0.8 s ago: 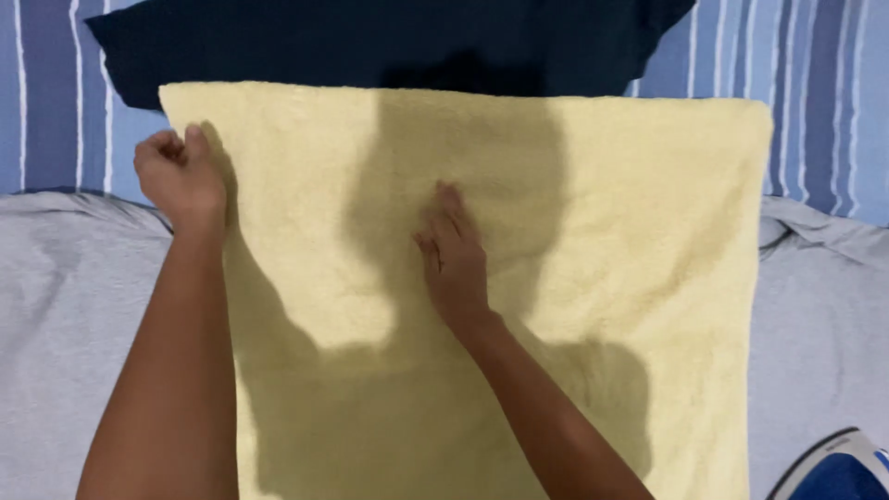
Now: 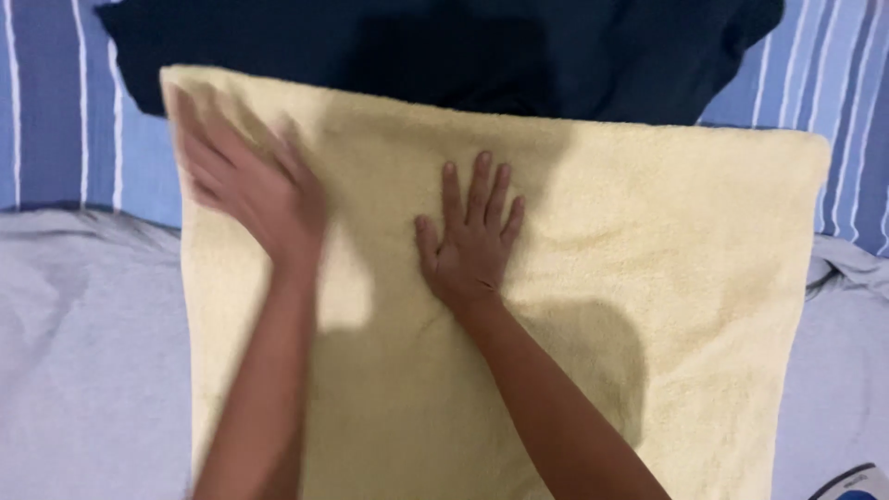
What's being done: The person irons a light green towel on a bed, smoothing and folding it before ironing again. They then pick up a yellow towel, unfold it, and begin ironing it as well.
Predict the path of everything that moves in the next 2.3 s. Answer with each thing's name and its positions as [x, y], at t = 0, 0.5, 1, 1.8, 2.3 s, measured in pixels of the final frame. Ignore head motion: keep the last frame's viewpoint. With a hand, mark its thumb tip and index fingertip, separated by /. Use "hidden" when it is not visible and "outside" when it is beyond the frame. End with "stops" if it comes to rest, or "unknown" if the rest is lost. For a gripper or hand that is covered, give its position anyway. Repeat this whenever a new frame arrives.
yellow towel: [486, 340] [473, 350] [478, 345] [498, 360] [559, 388]
left hand: [282, 130]/[222, 109] [463, 269]/[428, 219] [569, 377]/[536, 321] outside/[596, 460] outside
right hand: [423, 215]/[454, 161] [636, 225]/[659, 177] [773, 339]/[785, 353] [740, 498]/[750, 490] outside

